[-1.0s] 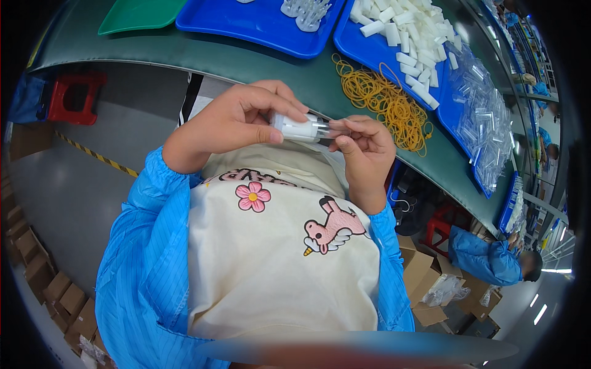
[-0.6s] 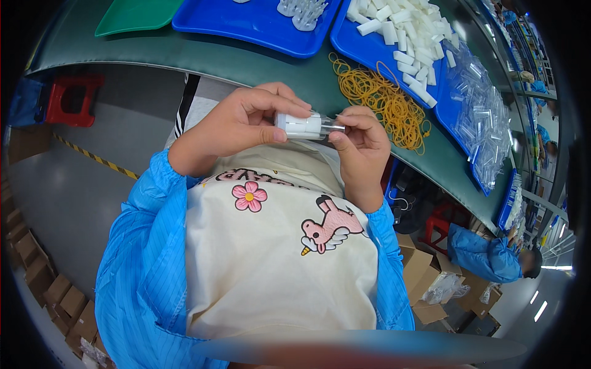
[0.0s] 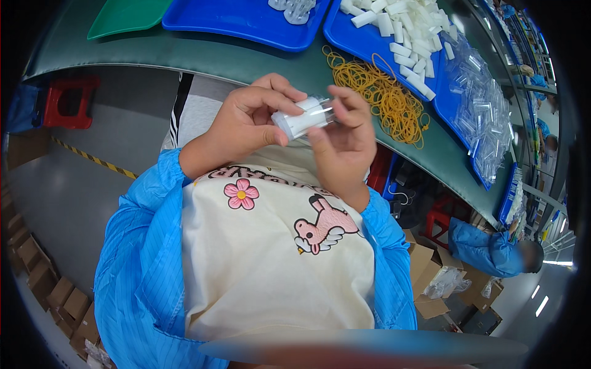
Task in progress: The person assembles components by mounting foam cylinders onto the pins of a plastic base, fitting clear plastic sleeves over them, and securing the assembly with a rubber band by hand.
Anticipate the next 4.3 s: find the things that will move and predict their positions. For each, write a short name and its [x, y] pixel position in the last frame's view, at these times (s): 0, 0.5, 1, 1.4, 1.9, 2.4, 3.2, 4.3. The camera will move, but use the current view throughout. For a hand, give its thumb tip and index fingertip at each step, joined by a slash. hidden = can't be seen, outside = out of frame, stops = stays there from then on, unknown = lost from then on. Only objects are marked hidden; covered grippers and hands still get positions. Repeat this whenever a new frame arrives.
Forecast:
pinned plastic base with foam cylinders: [302, 118] [299, 124] [297, 116] [266, 87] [260, 101] [275, 112] [267, 129] [301, 119]
yellow rubber band: [382, 65] [382, 65] [382, 65] [382, 65] [383, 53] [317, 115] [303, 106] [307, 104]
left hand: [286, 149]/[298, 113] [285, 160]/[294, 125] [284, 144]/[287, 114] [268, 93]/[279, 55] [270, 117]/[287, 88] [295, 135]/[313, 87] [274, 165]/[299, 137] [299, 136]/[314, 84]
right hand: [308, 132]/[333, 107] [303, 141]/[325, 117] [321, 129]/[326, 105] [392, 79]/[397, 63] [397, 53]/[402, 46] [331, 115]/[335, 108] [335, 114]/[341, 110] [325, 130]/[322, 86]

